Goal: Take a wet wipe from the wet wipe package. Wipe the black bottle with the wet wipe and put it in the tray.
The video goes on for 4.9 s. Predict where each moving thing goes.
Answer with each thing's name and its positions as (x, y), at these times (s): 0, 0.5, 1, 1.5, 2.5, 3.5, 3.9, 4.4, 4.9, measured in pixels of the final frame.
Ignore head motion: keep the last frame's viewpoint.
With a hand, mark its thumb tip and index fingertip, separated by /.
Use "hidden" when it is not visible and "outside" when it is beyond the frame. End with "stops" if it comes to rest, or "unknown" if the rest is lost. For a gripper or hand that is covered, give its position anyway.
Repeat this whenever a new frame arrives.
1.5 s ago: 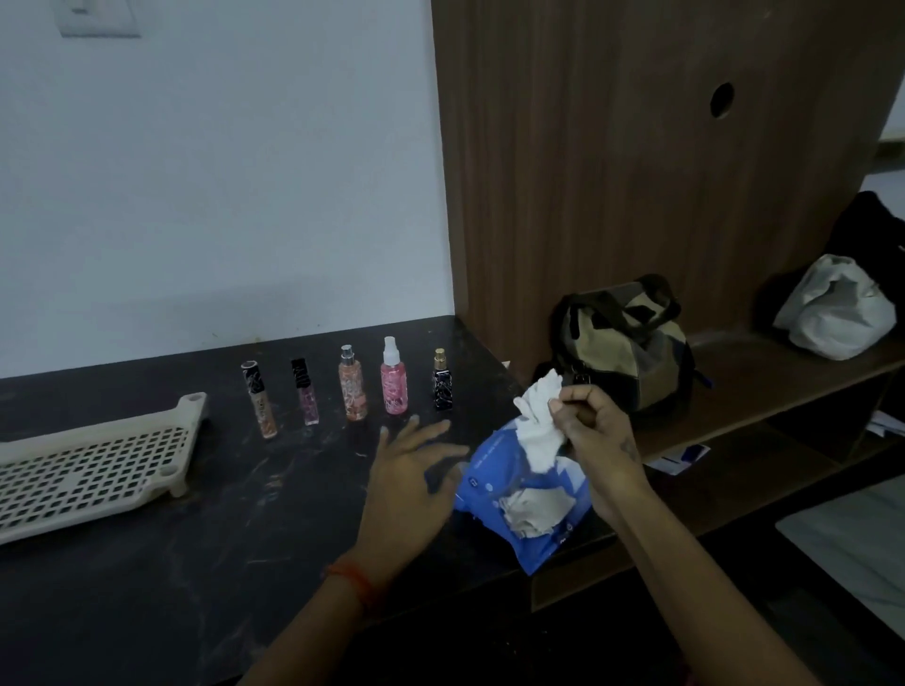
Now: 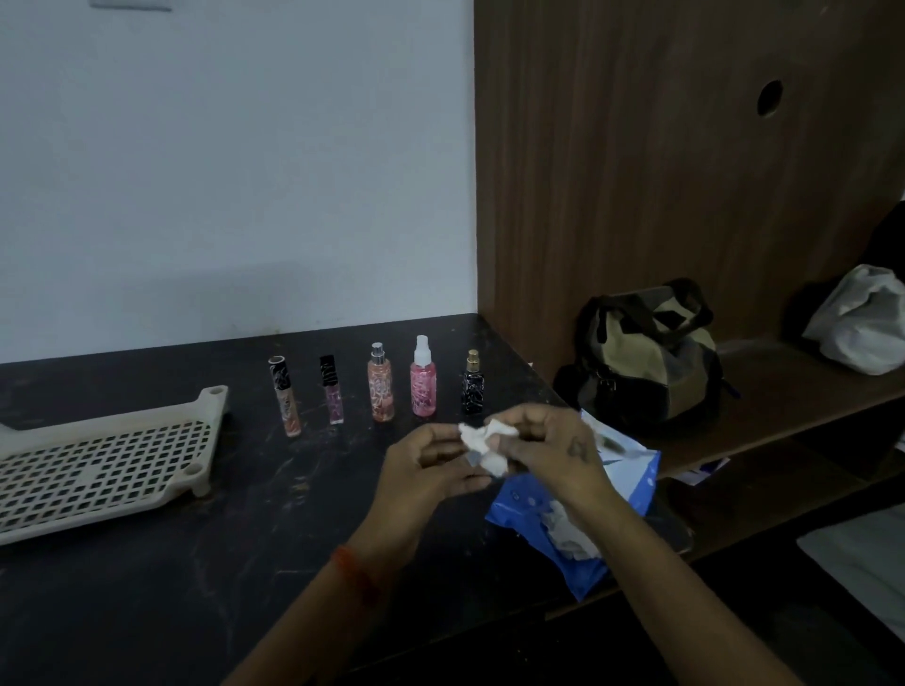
white wet wipe: (486, 444) (459, 346) (451, 365) (445, 386) (381, 420) (355, 443) (347, 448) (364, 426) (341, 457)
black bottle with gold top: (472, 386) (467, 384) (456, 390) (429, 405) (358, 445) (352, 449) stops
left hand: (477, 455)/(474, 434) (380, 450)/(380, 439) (392, 453)/(392, 440) (390, 454)/(391, 439) (354, 430)/(370, 420) (348, 430)/(364, 416) stops
right hand: (488, 442)/(485, 425) (475, 350)/(470, 353) (470, 371)/(459, 367) (443, 405)/(461, 400) (397, 400)/(392, 422) (379, 431)/(363, 422) (369, 446)/(353, 435) (383, 427)/(377, 415) (369, 452)/(344, 448)

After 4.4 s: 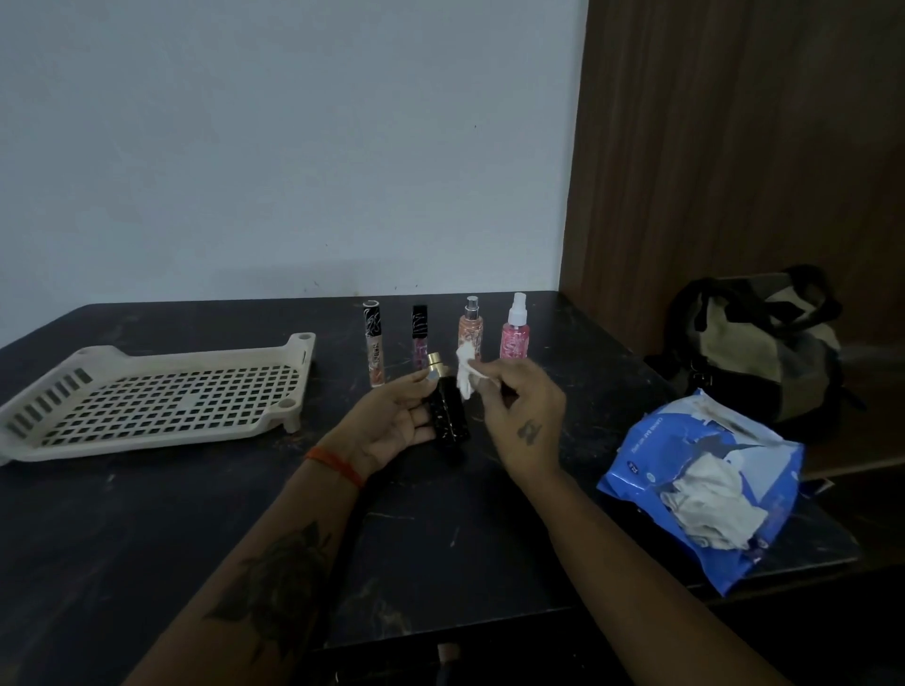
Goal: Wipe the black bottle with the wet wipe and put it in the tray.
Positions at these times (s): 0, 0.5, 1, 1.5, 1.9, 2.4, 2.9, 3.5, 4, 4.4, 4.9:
white wet wipe: (467, 369) (440, 400) (460, 390) (465, 394) (458, 406) (455, 417) (466, 396) (462, 399) (464, 390) (464, 384) (483, 374)
left hand: (439, 383)/(456, 371) (435, 382)/(454, 372) (435, 381)/(456, 371) (438, 384)/(459, 376) (438, 382)/(458, 374) (440, 383)/(459, 361) (447, 384)/(467, 362) (456, 383)/(478, 364) (448, 384)/(469, 362) stops
right hand: (480, 378)/(475, 364) (464, 403)/(439, 395) (479, 395)/(459, 383) (490, 405)/(469, 390) (487, 413)/(468, 401) (480, 424)/(461, 417) (489, 399)/(474, 391) (482, 403)/(471, 393) (484, 396)/(471, 384) (494, 390)/(474, 370) (501, 385)/(494, 367)

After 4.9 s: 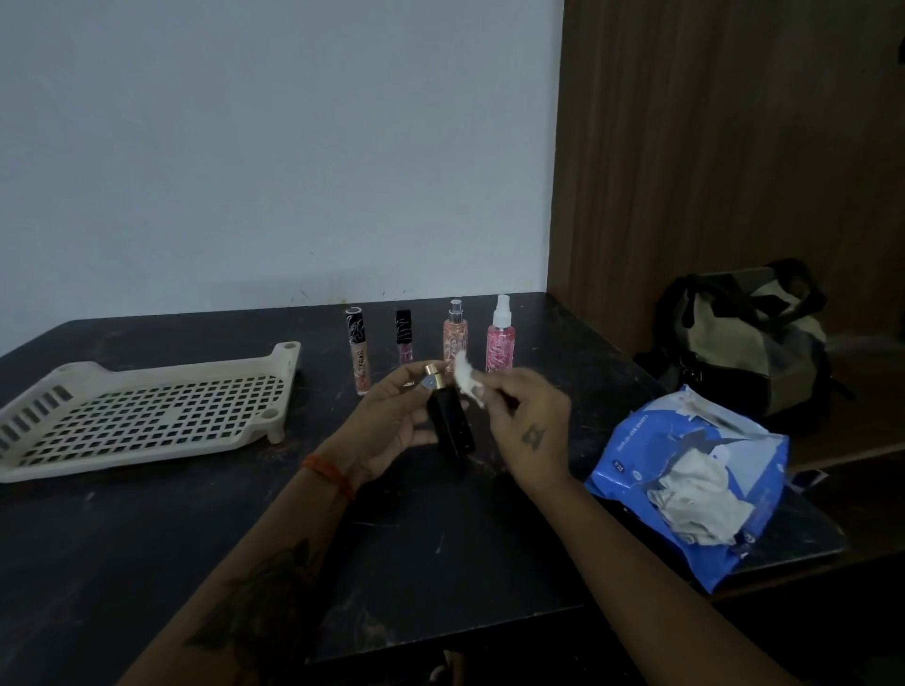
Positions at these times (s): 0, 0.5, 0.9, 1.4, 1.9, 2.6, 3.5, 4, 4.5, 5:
white wet wipe: (467, 378) (442, 415) (439, 440) (462, 438) (453, 452) (448, 387) (450, 398) (453, 387) (435, 423) (454, 438)
left hand: (435, 384)/(449, 370) (427, 382)/(446, 366) (423, 384)/(442, 365) (422, 380)/(435, 359) (426, 376)/(437, 361) (439, 385)/(458, 367) (433, 382)/(448, 360) (430, 380)/(447, 361) (424, 375)/(437, 362) (419, 375)/(434, 360)
right hand: (486, 388)/(478, 370) (475, 414)/(455, 409) (457, 439)/(451, 437) (475, 425)/(464, 426) (466, 431)/(456, 435) (474, 389)/(453, 370) (466, 400)/(458, 392) (466, 397)/(461, 376) (461, 424)/(450, 418) (471, 425)/(458, 427)

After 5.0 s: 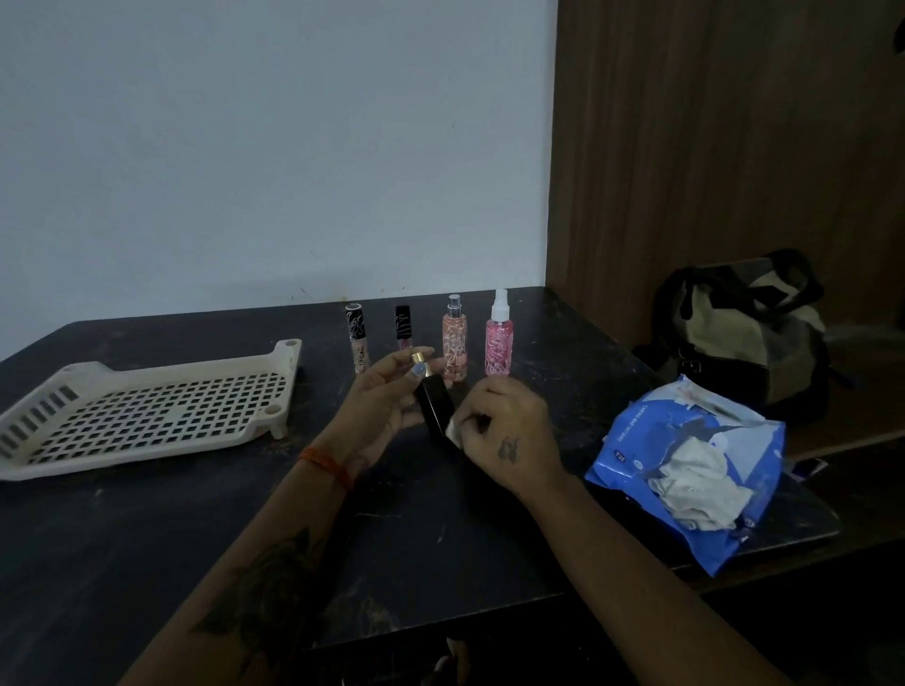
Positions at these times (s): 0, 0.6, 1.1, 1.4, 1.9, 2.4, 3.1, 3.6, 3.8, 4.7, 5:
white wet wipe: (454, 430) (436, 376) (436, 439) (431, 389) (440, 379) (429, 389) (433, 418) (438, 401) (433, 418) (450, 429) (459, 396)
black bottle with gold top: (434, 400) (433, 401) (425, 403) (432, 409) (433, 405) (434, 409) (424, 394) (418, 392) (418, 391) (421, 389) (424, 396)
left hand: (419, 369)/(433, 354) (420, 373)/(434, 347) (420, 372)/(431, 349) (418, 370)/(435, 353) (422, 371)/(437, 353) (416, 374)/(432, 355) (408, 367)/(420, 355) (396, 368)/(407, 358) (395, 376)/(403, 362) (396, 357)/(406, 344) (417, 363)/(424, 336)
right hand: (471, 417)/(458, 419) (447, 378)/(439, 360) (459, 421)/(439, 417) (448, 391)/(439, 373) (458, 381)/(455, 375) (450, 392)/(433, 374) (447, 417)/(431, 406) (457, 403)/(447, 392) (463, 412)/(447, 410) (470, 419)/(458, 416) (478, 396)/(469, 390)

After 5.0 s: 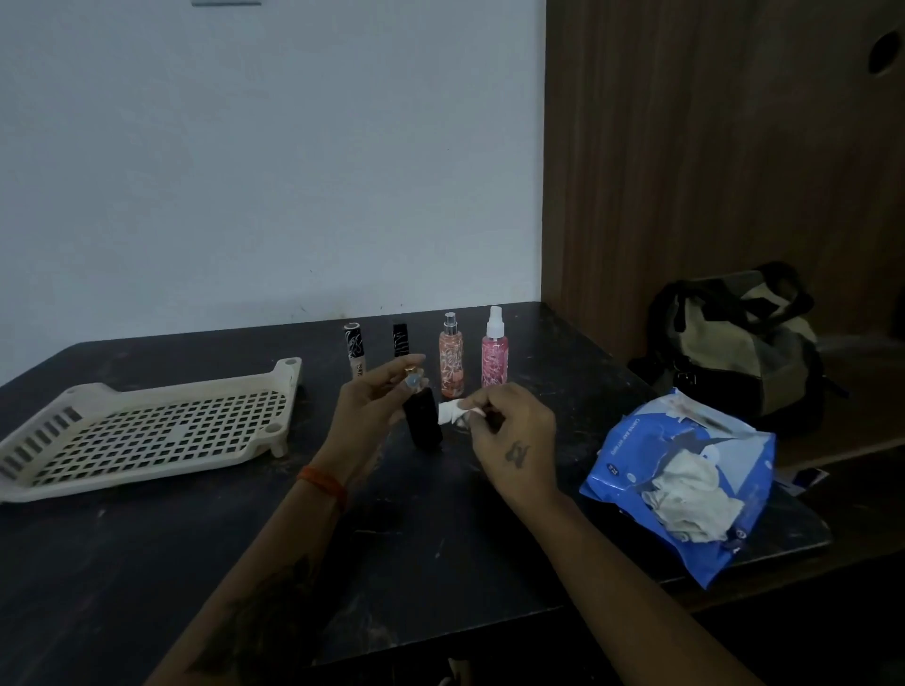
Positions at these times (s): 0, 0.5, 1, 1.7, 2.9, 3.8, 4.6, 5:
white wet wipe: (455, 413) (425, 384) (435, 395) (438, 363) hidden (456, 371) (487, 437) (487, 437)
black bottle with gold top: (421, 413) (431, 416) (436, 418) stops
left hand: (414, 381)/(421, 354) (425, 382)/(444, 369) (429, 372)/(449, 377) (432, 374)/(428, 365) (438, 399)/(427, 377) (444, 397)/(430, 373) (445, 397)/(432, 375) (438, 394)/(428, 371)
right hand: (473, 413)/(465, 407) (446, 388)/(431, 383) (463, 394)/(439, 389) (453, 366)/(442, 355) (431, 384)/(426, 388) (453, 374)/(454, 365) (470, 404)/(469, 393) (435, 382)/(423, 376)

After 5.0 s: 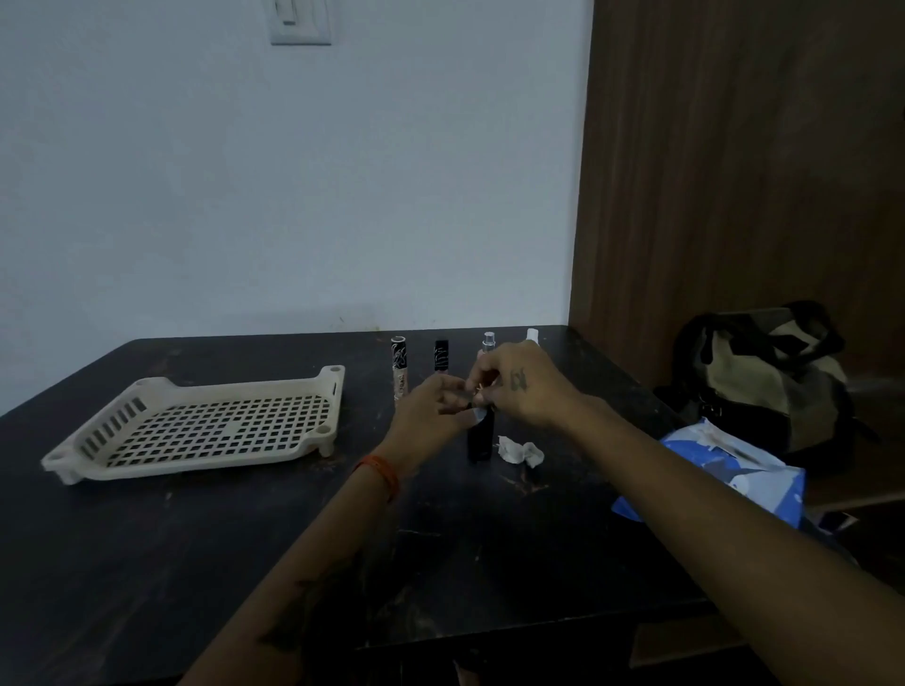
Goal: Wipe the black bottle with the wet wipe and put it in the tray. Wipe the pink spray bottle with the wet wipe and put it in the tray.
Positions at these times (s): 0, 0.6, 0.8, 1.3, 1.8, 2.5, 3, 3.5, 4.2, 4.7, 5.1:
white wet wipe: (520, 453) (520, 453) (520, 453) (520, 453) (520, 453) (506, 420) (531, 333) (502, 365) (496, 388) (474, 405) (487, 401)
black bottle with gold top: (481, 427) (319, 365) (312, 391) stops
pink spray bottle with white top: (533, 338) (533, 338) (533, 338) (533, 338) (533, 338) (533, 338) (525, 375) (495, 427) (467, 426) stops
left hand: (479, 408)/(470, 386) (413, 421)/(414, 410) (412, 422)/(412, 419) (411, 426)/(405, 429) (420, 423)/(420, 415) (469, 412)/(470, 405) (472, 419)/(475, 411) (472, 397)/(485, 385) (464, 396)/(477, 393) stops
right hand: (478, 397)/(467, 390) (319, 333)/(313, 327) (310, 365)/(303, 360) (310, 368)/(301, 363) (378, 364)/(374, 340) (517, 421)/(501, 418) (522, 331)/(527, 323) (497, 367)/(490, 362) (512, 400)/(503, 373) (497, 421)/(482, 403) (503, 408)/(491, 395)

